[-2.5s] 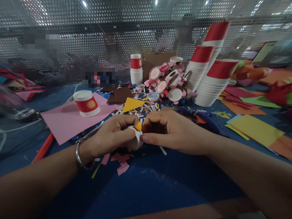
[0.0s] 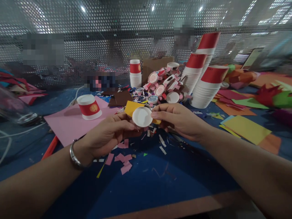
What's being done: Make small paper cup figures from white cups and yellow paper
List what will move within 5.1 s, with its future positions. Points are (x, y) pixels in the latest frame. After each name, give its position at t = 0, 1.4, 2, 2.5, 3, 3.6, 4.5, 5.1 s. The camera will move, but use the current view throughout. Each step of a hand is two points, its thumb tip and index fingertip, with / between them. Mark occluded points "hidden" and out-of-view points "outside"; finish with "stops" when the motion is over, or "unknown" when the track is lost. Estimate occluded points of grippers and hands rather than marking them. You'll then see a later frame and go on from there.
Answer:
white paper cup base with yellow and pink tabs: (142, 117) (145, 114) (146, 115) (147, 116) (147, 118) (144, 126) (146, 139) (148, 139)
left hand: (137, 126)/(142, 116) (142, 124)/(139, 121) (142, 125)/(141, 122) (143, 127)/(140, 126) (144, 131)/(143, 127) (140, 126)/(137, 124) (142, 132)/(147, 125) (148, 133)/(144, 128)
right hand: (149, 116)/(152, 120) (151, 111)/(154, 116) (151, 112)/(158, 119) (151, 110)/(155, 117) (149, 112)/(153, 121) (146, 120)/(152, 124) (143, 130)/(150, 135) (144, 130)/(151, 134)

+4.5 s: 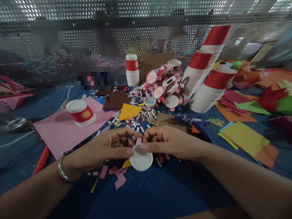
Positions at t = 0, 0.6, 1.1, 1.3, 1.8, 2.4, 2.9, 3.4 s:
white paper cup base with yellow and pink tabs: (141, 158) (144, 158) (141, 142) (141, 141) (143, 147) (142, 152) (145, 149) (144, 149)
left hand: (138, 151)/(143, 139) (144, 153)/(140, 144) (135, 142)/(133, 130) (137, 141)/(134, 129) (141, 146)/(136, 140) (139, 150)/(136, 147) (142, 164)/(153, 157) (148, 168)/(153, 160)
right hand: (138, 151)/(146, 150) (139, 152)/(147, 150) (143, 136)/(149, 141) (142, 139)/(148, 141) (140, 139)/(151, 145) (141, 146)/(145, 145) (147, 134)/(149, 137) (151, 127)/(155, 132)

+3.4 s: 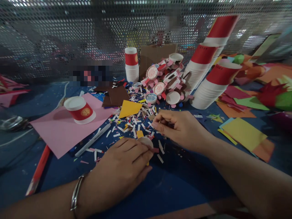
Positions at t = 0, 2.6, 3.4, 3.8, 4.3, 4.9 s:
blue marker pen: hidden hidden (159, 126) (160, 127) (165, 123) (160, 124)
right hand: (153, 124)/(157, 129) (144, 158)/(140, 143) (157, 120)/(158, 122) (160, 118)/(160, 124) (168, 111)/(168, 120) (166, 112)/(165, 120)

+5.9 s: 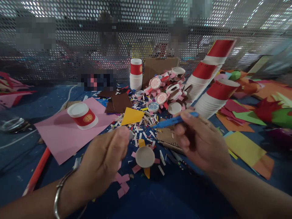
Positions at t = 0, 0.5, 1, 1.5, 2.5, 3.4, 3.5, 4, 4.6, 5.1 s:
blue marker pen: (176, 120) (163, 134) (159, 136) (160, 137) (157, 140) (158, 141) (158, 141) (159, 142) (164, 141) (166, 147)
left hand: (129, 129)/(122, 155) (133, 134)/(124, 137) (141, 140)/(130, 139) (143, 139)/(133, 138) (143, 140)/(134, 138) (143, 142)/(135, 138) (143, 142)/(134, 138) (142, 142)/(134, 139) (140, 138)/(135, 136) (146, 171)/(147, 148)
right hand: (177, 114)/(177, 121) (159, 132)/(159, 135) (157, 136)/(157, 138) (157, 136)/(158, 139) (154, 139)/(154, 142) (155, 141)/(155, 144) (155, 141)/(155, 144) (156, 141)/(156, 144) (161, 139)/(161, 142) (163, 146)/(162, 150)

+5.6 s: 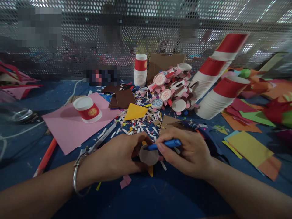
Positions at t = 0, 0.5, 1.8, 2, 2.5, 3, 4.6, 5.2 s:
blue marker pen: (162, 145) (159, 149) (160, 149) (159, 150) (164, 150) (169, 150) (158, 148) (164, 150)
right hand: (159, 146)/(158, 147) (154, 152)/(152, 151) (156, 149)/(155, 152) (154, 152)/(152, 152) (159, 150)/(158, 152) (163, 146)/(167, 154) (153, 150)/(154, 152) (158, 151)/(161, 155)

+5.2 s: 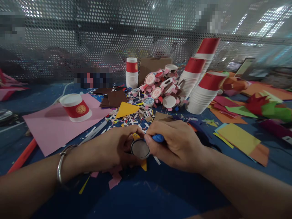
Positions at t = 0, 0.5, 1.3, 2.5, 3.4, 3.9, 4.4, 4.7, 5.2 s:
right hand: (147, 139)/(150, 145) (152, 132)/(156, 141) (150, 131)/(153, 140) (149, 131)/(151, 137) (145, 134)/(146, 139) (147, 132)/(150, 140) (146, 135)/(148, 141) stops

